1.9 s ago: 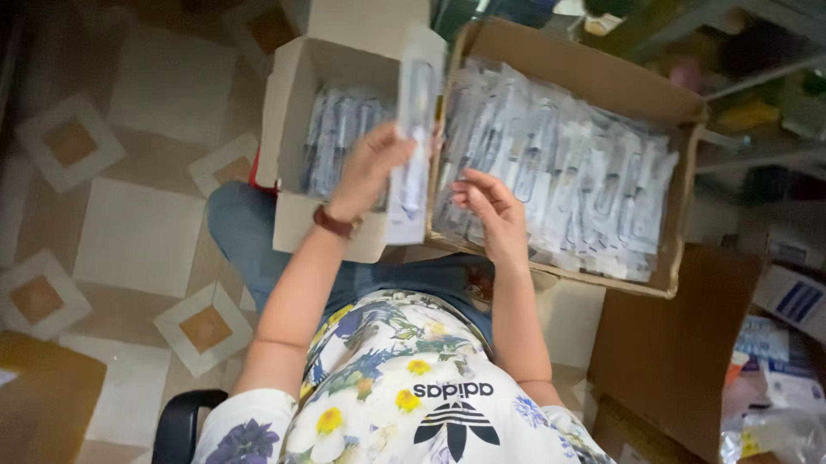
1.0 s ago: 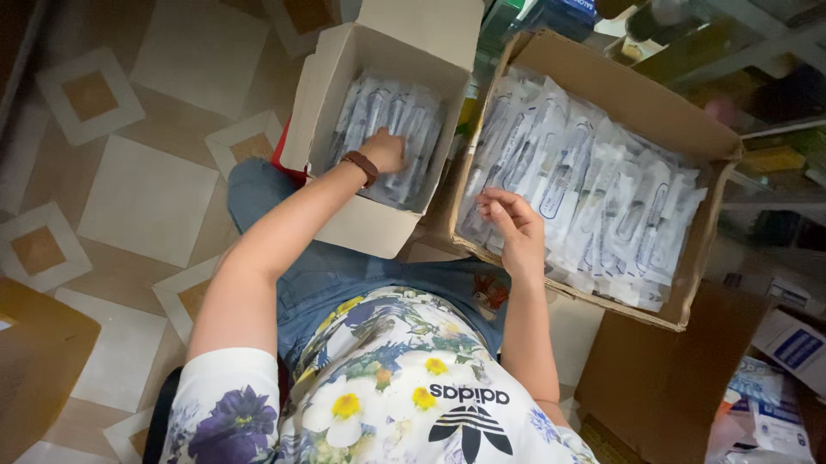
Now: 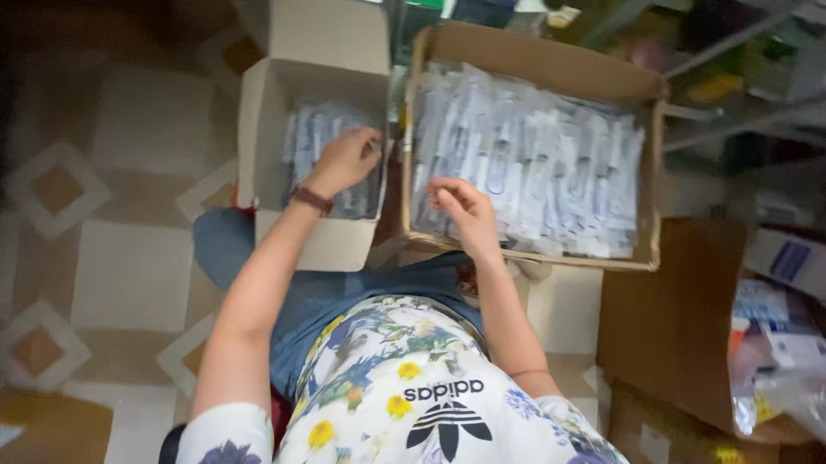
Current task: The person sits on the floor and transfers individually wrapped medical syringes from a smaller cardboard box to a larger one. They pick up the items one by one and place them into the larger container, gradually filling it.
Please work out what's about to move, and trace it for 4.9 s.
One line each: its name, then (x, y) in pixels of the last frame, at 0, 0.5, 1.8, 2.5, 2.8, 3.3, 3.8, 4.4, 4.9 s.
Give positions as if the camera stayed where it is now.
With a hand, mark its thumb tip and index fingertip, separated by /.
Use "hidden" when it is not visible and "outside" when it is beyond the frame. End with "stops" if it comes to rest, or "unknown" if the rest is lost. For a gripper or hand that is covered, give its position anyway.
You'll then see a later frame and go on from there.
wrapped syringe: hidden (558, 165) (572, 168) (451, 186) (342, 128) (337, 160) (333, 155) (331, 162) (331, 162)
left hand: (376, 154)/(376, 142) (471, 205)/(476, 187) (470, 203)/(480, 184) (397, 173)/(394, 158) (344, 166)/(324, 147) (342, 201)/(330, 180) (348, 187)/(344, 173) (483, 194)/(483, 184) (478, 208)/(481, 196)
right hand: (443, 193)/(435, 185) (526, 189)/(544, 172) (593, 195)/(588, 194) (511, 189)/(504, 188) (480, 190)/(474, 192) (475, 192)/(468, 191) (473, 193)/(466, 190) (528, 182)/(551, 167) (527, 188)/(537, 182)

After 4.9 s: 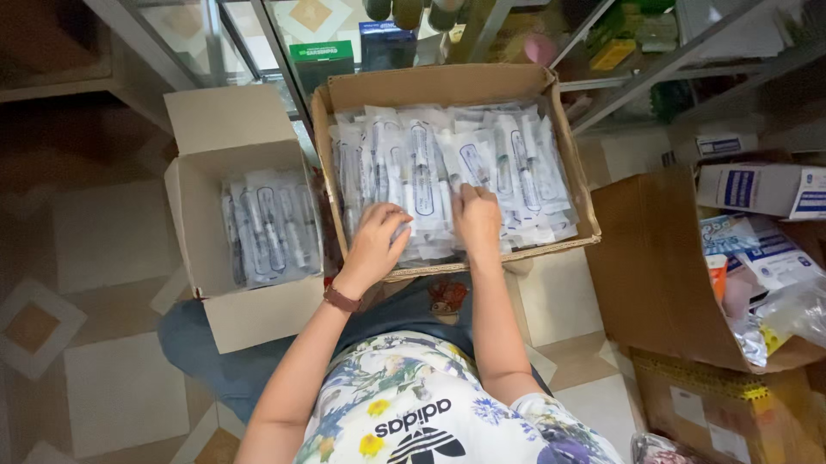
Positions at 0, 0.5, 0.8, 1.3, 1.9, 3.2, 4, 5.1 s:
wrapped syringe: (474, 174) (450, 137) (382, 210) (342, 247) (243, 202) (258, 230) (269, 228) (269, 228)
wrapped syringe: (422, 170) (422, 170) (422, 170) (422, 170) (422, 170) (422, 170) (422, 170) (367, 235)
left hand: (407, 232)/(407, 221) (401, 225)/(402, 209) (318, 192)/(362, 187) (331, 288)/(316, 258) (254, 234)/(229, 215) (264, 231)/(259, 217) (397, 244)/(398, 223) (333, 234)/(339, 212)
right hand: (455, 195)/(463, 187) (470, 188)/(468, 181) (433, 217)/(427, 203) (375, 234)/(345, 228) (369, 232)/(360, 217) (378, 222)/(370, 212) (418, 208)/(456, 177) (414, 254)/(419, 257)

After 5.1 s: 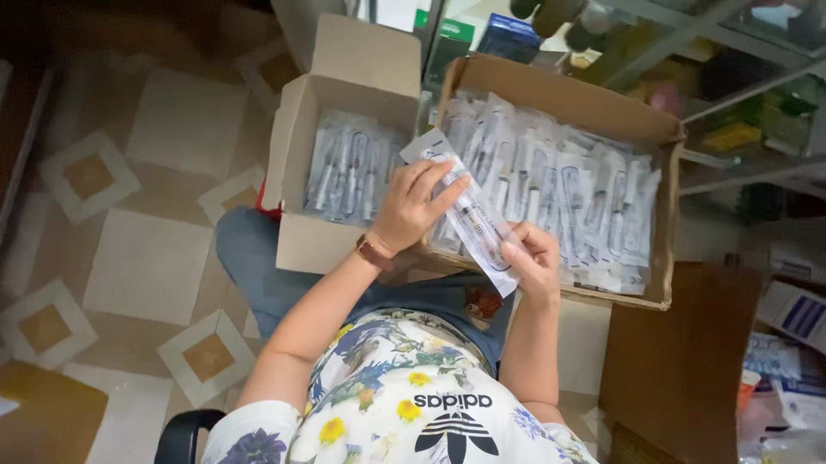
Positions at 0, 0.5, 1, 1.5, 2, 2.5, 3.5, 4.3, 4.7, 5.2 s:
wrapped syringe: (466, 213) (329, 127) (377, 142) (387, 173) (388, 175) (391, 179) (384, 177) stops
wrapped syringe: hidden hidden hidden hidden hidden hidden (538, 195) (556, 186) (466, 219) (439, 230)
left hand: (444, 198)/(465, 180) (354, 141)/(349, 131) (383, 157)/(379, 150) (393, 160)/(394, 151) (385, 179)/(393, 169) (386, 177)/(388, 161) (478, 220)/(488, 201) (475, 212)/(486, 190) (456, 229)/(464, 224) (427, 236)/(423, 227)
right hand: (508, 246)/(509, 252) (504, 199)/(494, 206) (490, 200)/(482, 204) (488, 200)/(480, 204) (483, 202)/(478, 205) (479, 201)/(475, 204) (520, 224)/(547, 204) (532, 217)/(558, 194) (477, 252)/(474, 226) (483, 224)/(462, 217)

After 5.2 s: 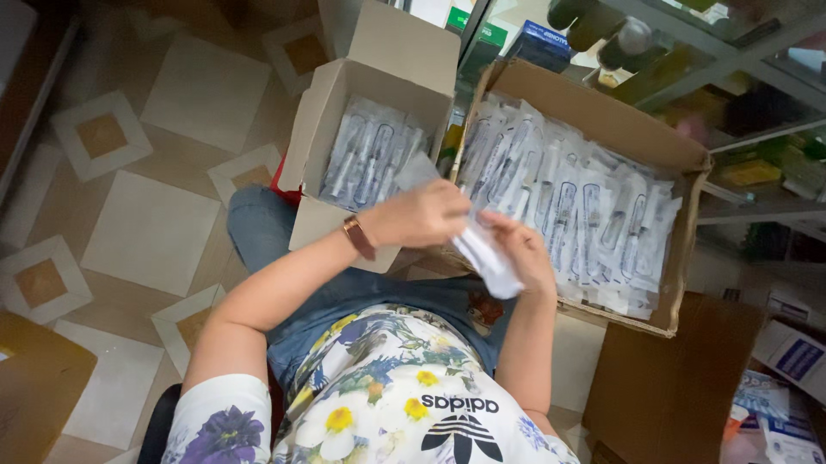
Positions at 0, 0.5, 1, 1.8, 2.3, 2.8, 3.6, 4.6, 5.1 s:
wrapped syringe: (462, 229) (387, 146) (386, 154) (389, 160) (389, 160) (389, 160) (389, 160) hidden hidden
wrapped syringe: hidden hidden hidden (557, 182) (557, 182) (566, 187) (487, 232) (370, 145) (371, 150)
left hand: (452, 234)/(449, 225) (387, 159)/(373, 156) (393, 179)/(388, 162) (458, 169)/(467, 152) (483, 222)/(500, 196) (488, 221)/(503, 199) (479, 235)/(479, 229) (369, 161)/(363, 144) (376, 169)/(366, 150)
right hand: (507, 229)/(485, 220) (488, 219)/(482, 206) (486, 222)/(481, 208) (531, 209)/(529, 201) (494, 228)/(541, 190) (542, 225)/(568, 196) (503, 261)/(493, 235) (534, 217)/(524, 205) (533, 216)/(525, 205)

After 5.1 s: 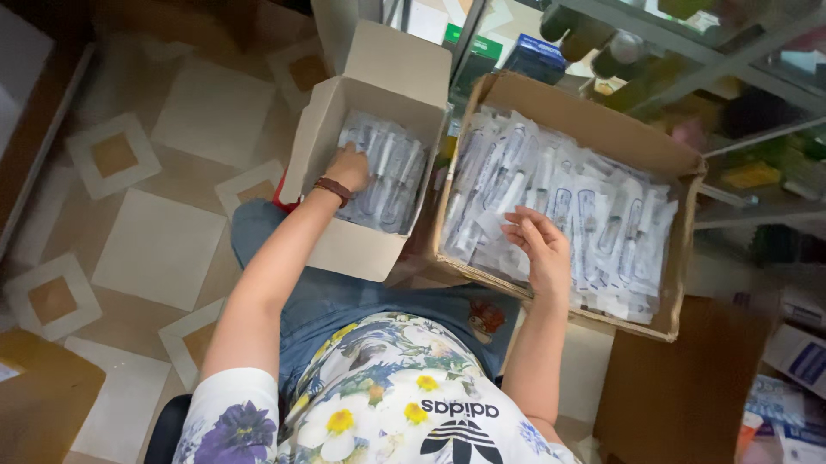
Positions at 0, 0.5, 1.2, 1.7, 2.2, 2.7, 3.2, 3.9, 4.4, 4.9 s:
wrapped syringe: (542, 184) (542, 184) (542, 184) (555, 156) (458, 199) (438, 149) (350, 150) (346, 154) (345, 161) (346, 154)
left hand: (372, 179)/(362, 161) (456, 178)/(460, 166) (478, 219)/(498, 188) (483, 216)/(501, 182) (457, 208)/(462, 199) (403, 177)/(405, 165) (346, 153)/(344, 149) (350, 142)/(350, 120) (355, 142)/(357, 121) (491, 207)/(504, 188)
right hand: (526, 221)/(518, 210) (536, 215)/(536, 205) (488, 219)/(508, 204) (536, 213)/(565, 196) (491, 240)/(517, 185) (543, 210)/(544, 187) (520, 213)/(523, 195) (512, 214)/(514, 198) (531, 209)/(530, 197) (589, 217)/(591, 209)

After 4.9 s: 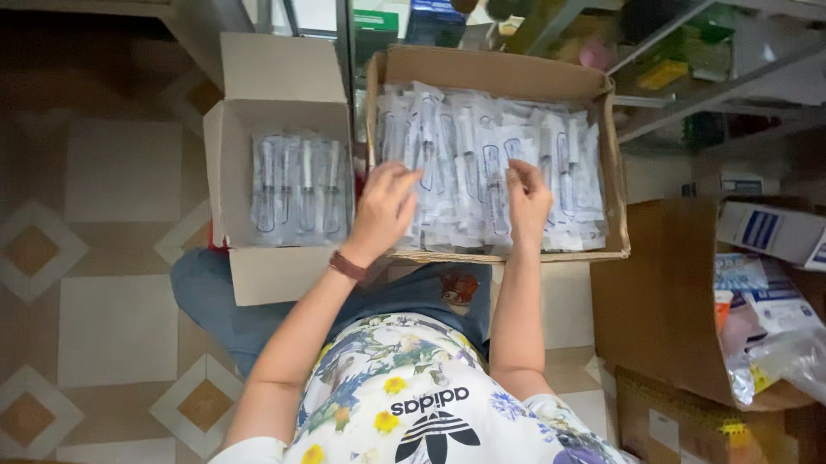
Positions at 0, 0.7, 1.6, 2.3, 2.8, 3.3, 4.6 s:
wrapped syringe: (493, 184) (490, 180) (452, 162) (300, 139) (328, 168) (342, 181) (340, 189)
left hand: (413, 193)/(419, 171) (426, 214)/(430, 190) (413, 199)/(409, 176) (307, 143)/(300, 124) (333, 171)/(327, 165) (325, 192)/(322, 182) (378, 194)/(389, 176)
right hand: (513, 170)/(513, 162) (483, 211)/(493, 170) (450, 185)/(442, 163) (415, 191)/(423, 159) (409, 194)/(408, 179) (407, 194)/(404, 178) (400, 199)/(408, 199)

